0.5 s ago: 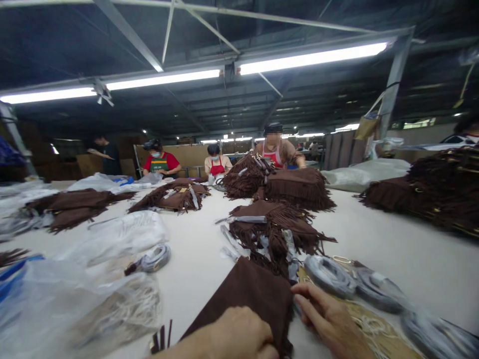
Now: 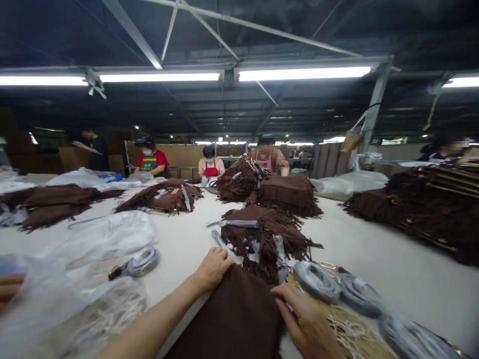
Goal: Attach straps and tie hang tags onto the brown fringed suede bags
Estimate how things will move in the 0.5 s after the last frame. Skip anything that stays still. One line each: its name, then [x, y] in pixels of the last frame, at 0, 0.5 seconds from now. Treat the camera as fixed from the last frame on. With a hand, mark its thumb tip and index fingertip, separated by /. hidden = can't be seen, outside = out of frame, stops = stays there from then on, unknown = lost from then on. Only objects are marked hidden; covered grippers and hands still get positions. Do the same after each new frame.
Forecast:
brown fringed suede bag: [235, 319] [235, 305]
left hand: [231, 266]/[230, 268] [234, 242]/[230, 245]
right hand: [278, 300]/[270, 299] [240, 253]/[244, 250]

